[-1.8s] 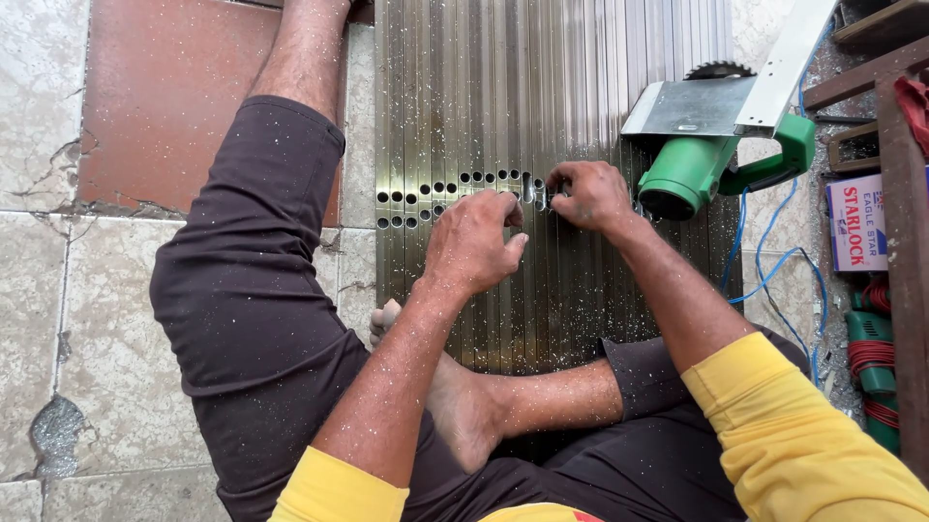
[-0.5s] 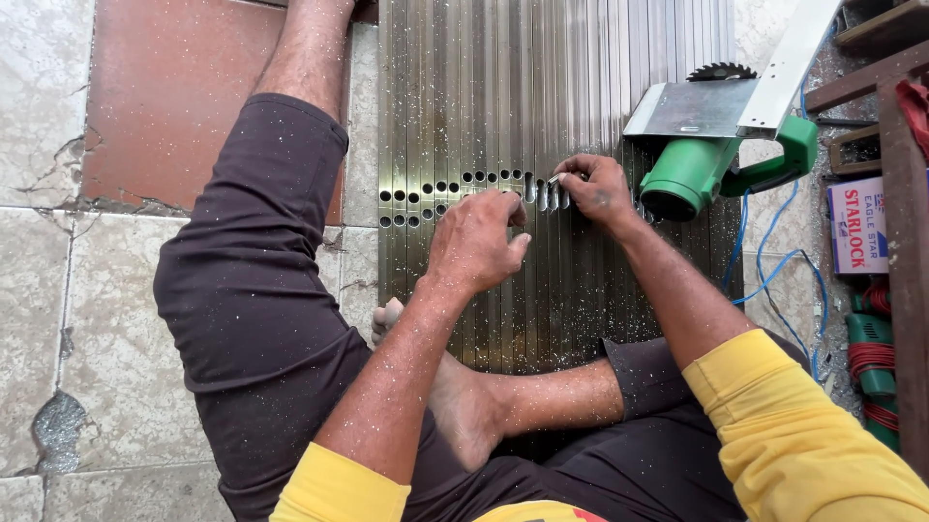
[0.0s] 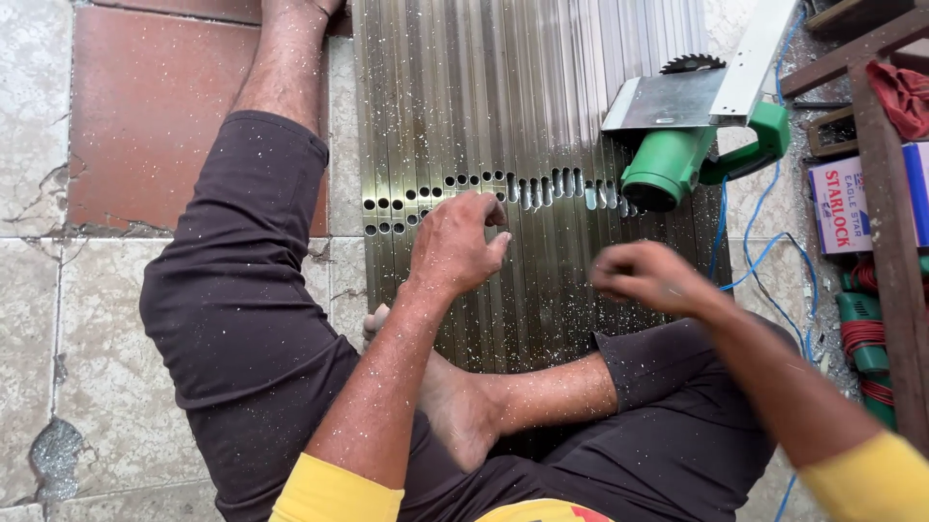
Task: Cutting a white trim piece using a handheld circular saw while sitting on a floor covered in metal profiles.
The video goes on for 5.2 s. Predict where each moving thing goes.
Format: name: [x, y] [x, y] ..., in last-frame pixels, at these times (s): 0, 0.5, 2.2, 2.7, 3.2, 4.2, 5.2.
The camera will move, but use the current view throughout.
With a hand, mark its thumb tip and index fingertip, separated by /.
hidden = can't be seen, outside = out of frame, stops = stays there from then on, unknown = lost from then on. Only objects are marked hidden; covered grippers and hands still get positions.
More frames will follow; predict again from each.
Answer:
green circular saw with white guide bar: [690, 129] [690, 129] [690, 129] [690, 129] [690, 129] [690, 129] [671, 172]

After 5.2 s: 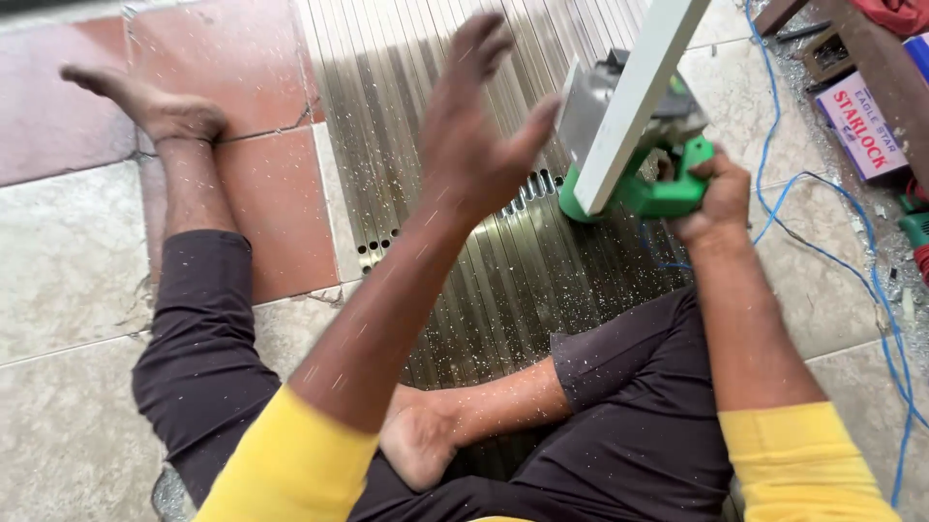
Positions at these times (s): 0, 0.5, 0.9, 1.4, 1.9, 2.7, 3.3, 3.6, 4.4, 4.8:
green circular saw with white guide bar: [636, 142] [620, 155] [561, 195] [535, 185] [528, 182] [526, 183] stops
left hand: [554, 103]/[496, 26] [576, 136]/[484, 17] [365, 266]/[347, 235] [406, 299]/[373, 272] [404, 300]/[376, 273] [405, 300]/[377, 272] [404, 298]/[376, 271] [403, 298]/[375, 271] [404, 297]/[374, 270] [396, 296]/[366, 267]
right hand: [696, 162]/[693, 135] [664, 168]/[634, 160] [619, 171]/[590, 161] [587, 100]/[554, 141] [579, 102]/[551, 138] [575, 105]/[547, 144] [567, 107]/[542, 139] [568, 107]/[542, 134] [563, 111]/[541, 139] [560, 103]/[536, 145]

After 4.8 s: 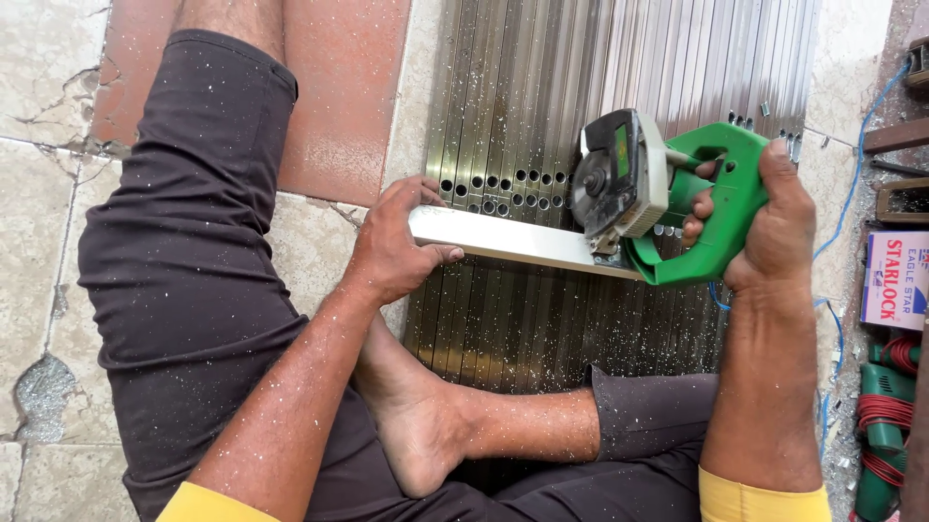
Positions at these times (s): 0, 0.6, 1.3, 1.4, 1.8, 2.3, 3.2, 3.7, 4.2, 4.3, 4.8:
green circular saw with white guide bar: [659, 196] [655, 195] [651, 195] [651, 195] [651, 191] [649, 191] [648, 190] [644, 193] stops
left hand: [462, 257]/[438, 206] [457, 254]/[434, 204] [455, 253]/[433, 203] [455, 253]/[432, 203] [457, 252]/[434, 201] [454, 252]/[432, 202] [450, 252]/[427, 203] [447, 252]/[422, 203] stops
right hand: [789, 140]/[714, 167] [785, 141]/[712, 169] [781, 147]/[715, 160] [780, 149]/[717, 159] [784, 137]/[713, 155] [777, 140]/[709, 165] [778, 136]/[711, 148] [774, 143]/[711, 151] [767, 145]/[700, 165] [765, 146]/[699, 167] [765, 141]/[702, 153]

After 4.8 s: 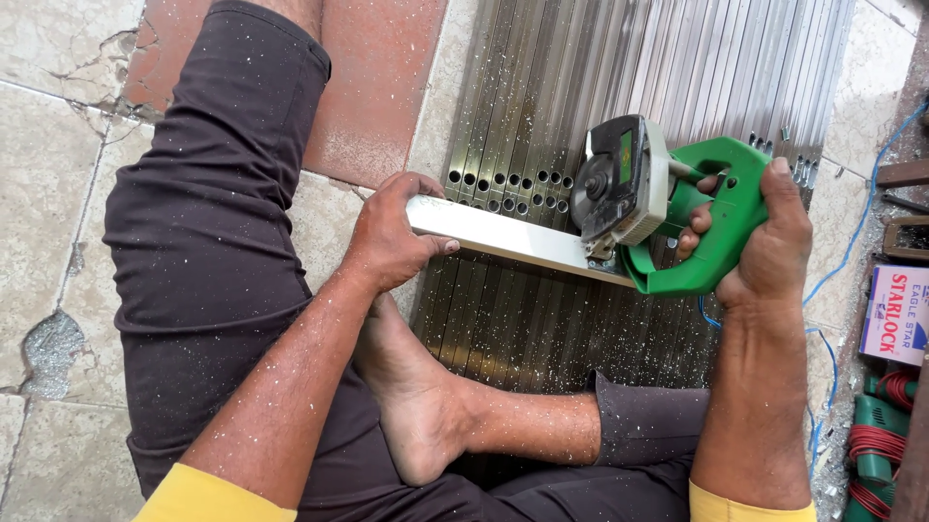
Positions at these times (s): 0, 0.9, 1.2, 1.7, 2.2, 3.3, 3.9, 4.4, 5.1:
green circular saw with white guide bar: [658, 204] [655, 206] [655, 205] [654, 205] [651, 203] [752, 197] [760, 193] [764, 193] [769, 191]
left hand: [457, 247]/[438, 197] [455, 249]/[435, 198] [455, 249]/[435, 199] [452, 248]/[429, 199] [450, 246]/[428, 198] [489, 212]/[490, 184] [588, 183]/[606, 163] [580, 129]/[589, 122] [639, 187]/[660, 163]
right hand: [791, 161]/[725, 169] [784, 166]/[712, 189] [788, 165]/[720, 180] [786, 166]/[719, 177] [783, 165]/[711, 184] [867, 220]/[841, 219] [851, 235]/[814, 209] [850, 240]/[810, 215] [858, 238]/[812, 222]

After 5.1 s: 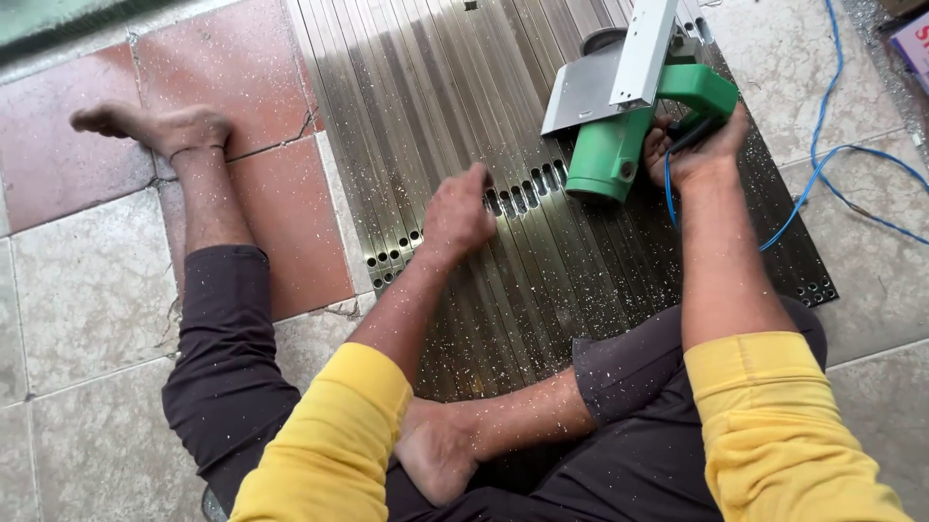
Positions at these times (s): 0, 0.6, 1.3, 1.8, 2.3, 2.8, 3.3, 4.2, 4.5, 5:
green circular saw with white guide bar: [633, 109] [632, 112] [628, 109] [624, 112] [598, 119] stops
left hand: [482, 204]/[482, 177] [479, 213]/[480, 191] [530, 270]/[486, 166] [395, 311]/[381, 291] [382, 327]/[372, 313] [376, 329]/[368, 315] stops
right hand: [726, 96]/[673, 114] [735, 108]/[665, 116] [726, 98]/[666, 101] [726, 104]/[686, 127] [486, 211]/[465, 204] [474, 214]/[462, 217] [478, 214]/[462, 221] [473, 214]/[460, 222] [473, 217]/[459, 213] [472, 244]/[478, 244]

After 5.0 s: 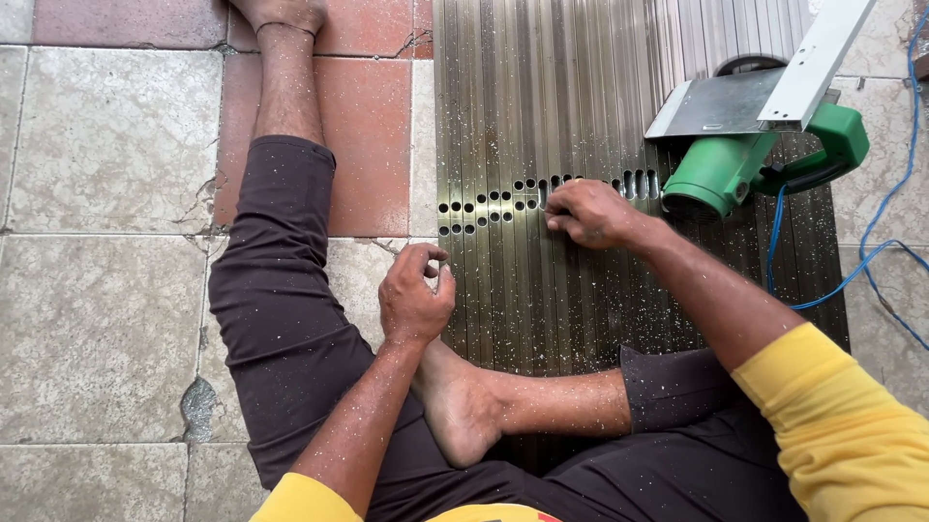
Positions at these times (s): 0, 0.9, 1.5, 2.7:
right hand: [554, 221]/[559, 222] [556, 204]/[542, 193] [554, 198]/[545, 189] [536, 187]/[543, 193]

